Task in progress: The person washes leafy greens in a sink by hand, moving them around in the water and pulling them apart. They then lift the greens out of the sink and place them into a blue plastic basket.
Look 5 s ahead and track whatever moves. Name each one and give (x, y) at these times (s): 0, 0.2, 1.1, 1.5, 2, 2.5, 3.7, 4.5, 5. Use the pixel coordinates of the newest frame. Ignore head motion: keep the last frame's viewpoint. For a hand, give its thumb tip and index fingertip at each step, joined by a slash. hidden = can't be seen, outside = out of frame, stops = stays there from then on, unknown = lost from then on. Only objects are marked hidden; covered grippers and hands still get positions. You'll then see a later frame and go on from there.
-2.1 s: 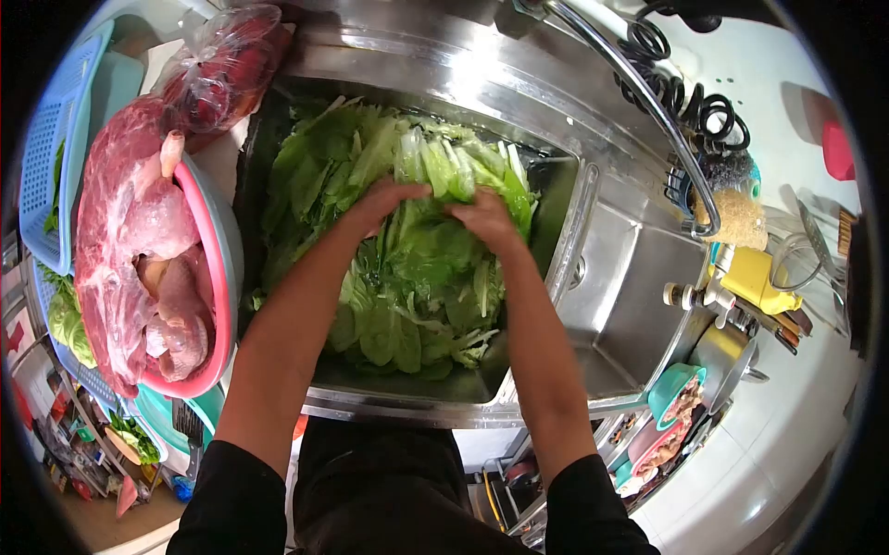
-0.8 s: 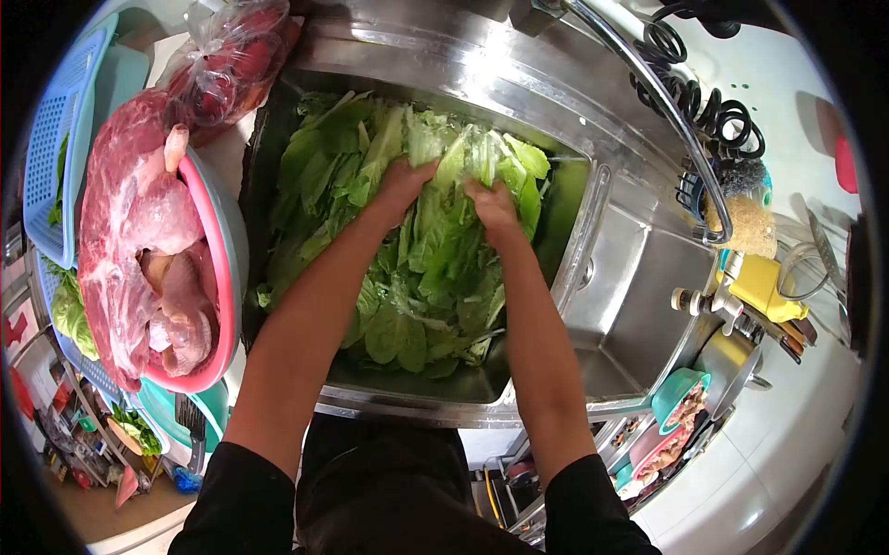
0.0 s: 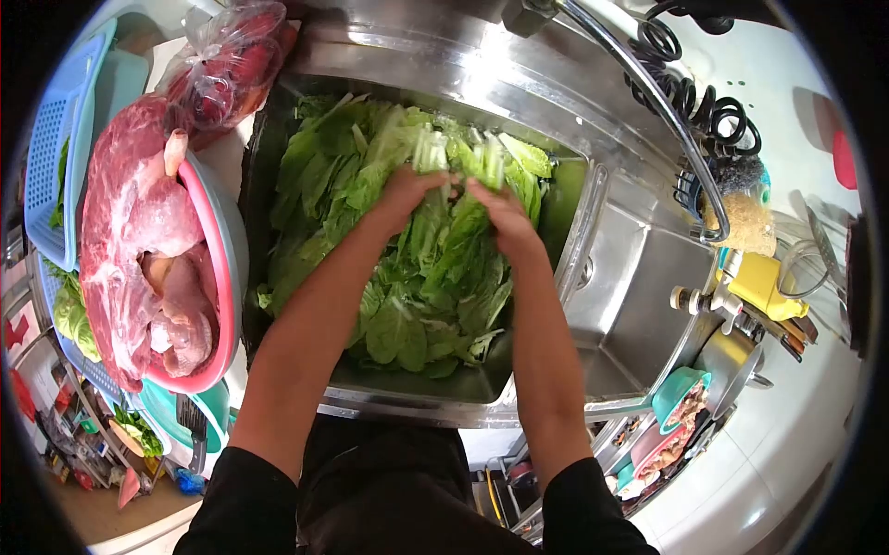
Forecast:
bunch of leafy greens: (447, 215) (448, 218) (443, 226) (453, 220) (451, 222) (451, 227) (453, 208) (453, 205) (541, 214)
left hand: (448, 177)/(438, 166) (453, 184)/(439, 176) (438, 194)/(437, 187) (445, 196)/(425, 189) (440, 195)/(428, 192) (438, 176)/(430, 179) (461, 166)/(452, 174) (458, 177)/(452, 166) (512, 213)/(530, 169)
right hand: (467, 190)/(478, 186) (471, 196)/(481, 196) (463, 215)/(477, 216) (489, 156)/(508, 153) (473, 199)/(505, 184) (473, 181)/(490, 181) (471, 171)/(485, 179) (466, 183)/(471, 184) (544, 223)/(563, 195)

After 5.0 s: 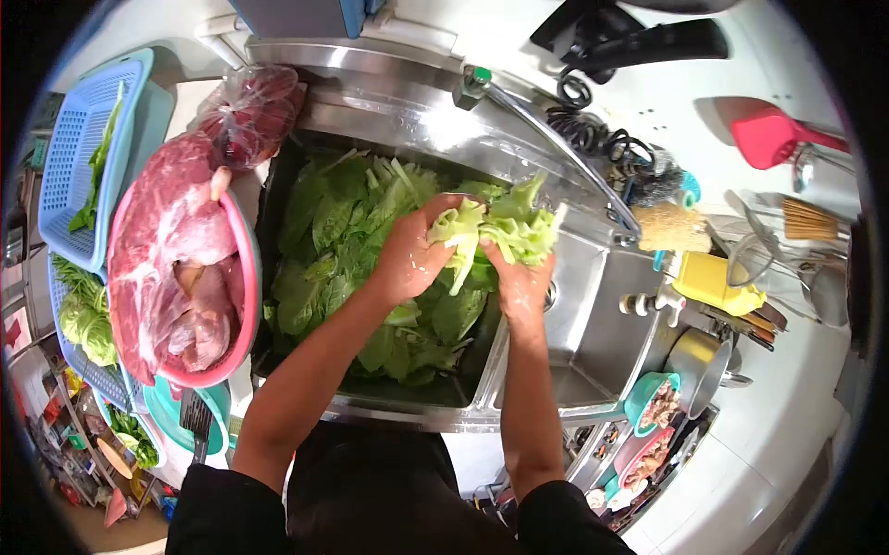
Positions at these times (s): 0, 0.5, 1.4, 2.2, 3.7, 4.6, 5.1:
bunch of leafy greens: (489, 239) (587, 396) (416, 301) (391, 330) (92, 155) stops
left hand: (461, 236)/(472, 204) (579, 493)/(649, 485) (423, 324)/(439, 301) (353, 319)/(394, 304) unknown
right hand: (485, 241)/(498, 221) (587, 453)/(593, 349) (395, 364)/(433, 287) (474, 313)/(467, 310) (466, 339)/(467, 331) (445, 226)/(454, 222) (457, 229)/(470, 228)

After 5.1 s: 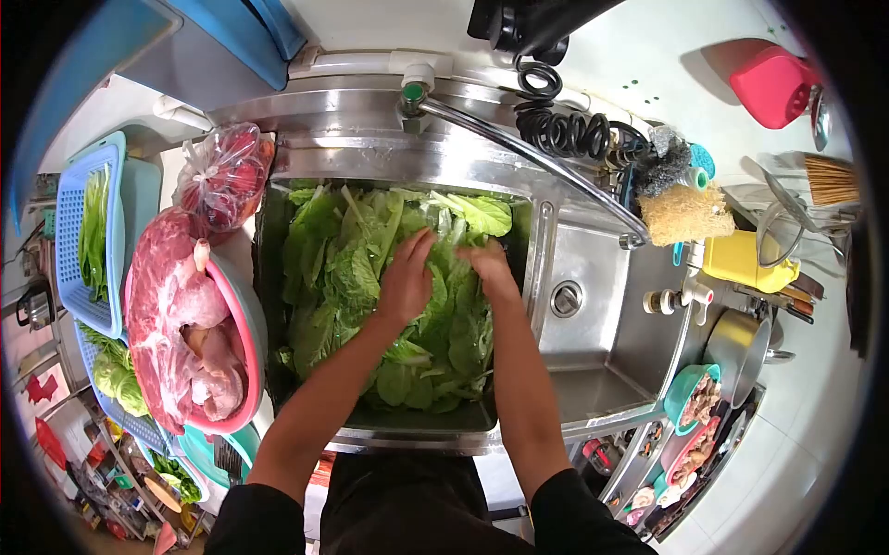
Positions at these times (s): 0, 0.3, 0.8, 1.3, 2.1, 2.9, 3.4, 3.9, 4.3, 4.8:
bunch of leafy greens: (451, 277) (433, 273) (425, 270) (415, 281) (427, 272) (470, 270) (464, 269) (453, 268) (442, 262) (475, 275)
left hand: (429, 269)/(428, 236) (433, 245)/(397, 233) (430, 246)/(399, 241) (429, 263)/(408, 243) (408, 221)/(405, 235) (396, 240)/(392, 228) (417, 233)/(384, 205) (399, 227)/(378, 217) (429, 263)/(420, 249) (411, 234)/(397, 230)
right hand: (458, 249)/(474, 244) (448, 241)/(444, 240) (438, 238)/(460, 230) (410, 217)/(415, 201) (416, 260)/(455, 226) (464, 243)/(486, 232) (455, 247)/(481, 228) (457, 240)/(476, 235) (422, 234)/(455, 225) (476, 244)/(488, 239)

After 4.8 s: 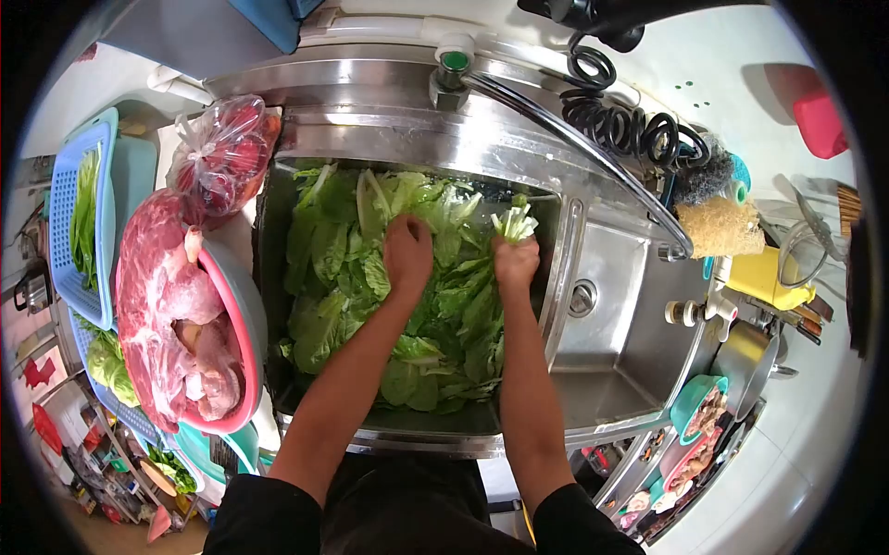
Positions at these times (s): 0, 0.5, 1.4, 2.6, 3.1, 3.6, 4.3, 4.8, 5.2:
bunch of leafy greens: (493, 271) (476, 263) (452, 255) (452, 267) (459, 252) (461, 252) (473, 233) (531, 286) (502, 356)
left hand: (428, 224)/(413, 218) (438, 215)/(435, 214) (469, 227)/(452, 226) (441, 230)/(427, 221) (446, 237)/(432, 235) (439, 221)/(424, 217) (449, 230)/(441, 210) (508, 357)/(510, 291) outside
right hand: (496, 238)/(508, 233) (485, 232)/(495, 229) (452, 235)/(494, 225) (442, 246)/(483, 226) (474, 243)/(495, 223) (468, 234)/(502, 225) (475, 236)/(483, 218) (548, 363)/(559, 326) outside

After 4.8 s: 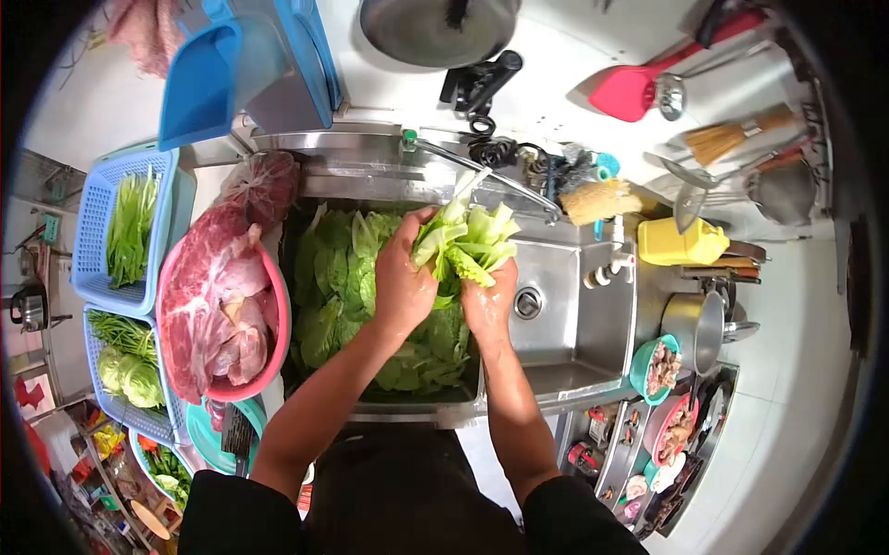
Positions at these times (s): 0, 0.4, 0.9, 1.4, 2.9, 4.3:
bunch of leafy greens: (461, 247) (446, 269) (422, 301) (384, 285) (123, 236) (123, 236)
left hand: (439, 237)/(435, 209) (458, 314)/(443, 261) (443, 337)/(431, 293) (421, 335)/(415, 292) (109, 223)/(86, 222) (430, 277)/(400, 280)
right hand: (461, 249)/(462, 230) (475, 312)/(490, 268) (435, 312)/(423, 294) (464, 335)/(442, 307) (484, 317)/(482, 305) (428, 275)/(439, 279)

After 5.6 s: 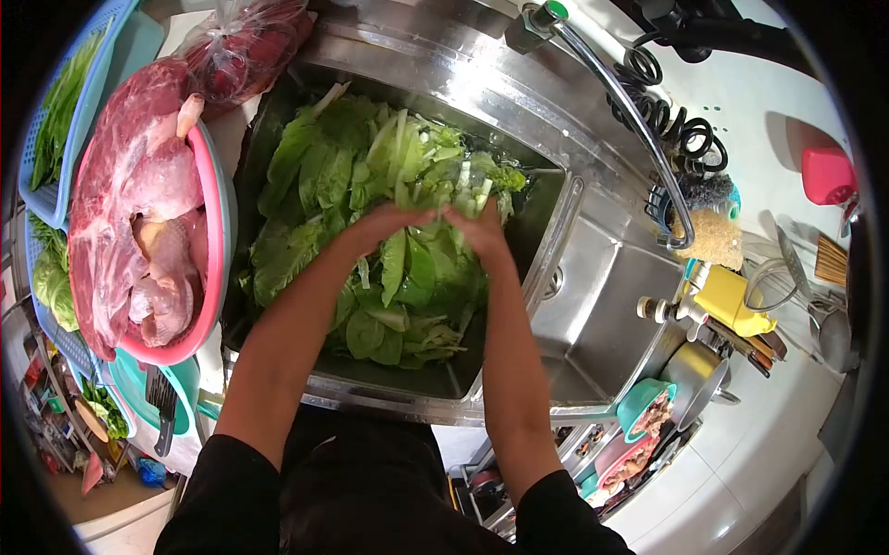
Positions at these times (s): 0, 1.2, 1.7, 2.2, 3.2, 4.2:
left hand: (425, 220)/(420, 218) (420, 213)/(416, 210) (425, 224)/(422, 213) (429, 211)/(411, 201) (448, 222)/(433, 212) (441, 242)/(413, 213)
right hand: (455, 211)/(482, 203) (431, 219)/(462, 207) (449, 216)/(483, 208) (447, 222)/(460, 213) (451, 209)/(471, 215) (442, 224)/(479, 225)

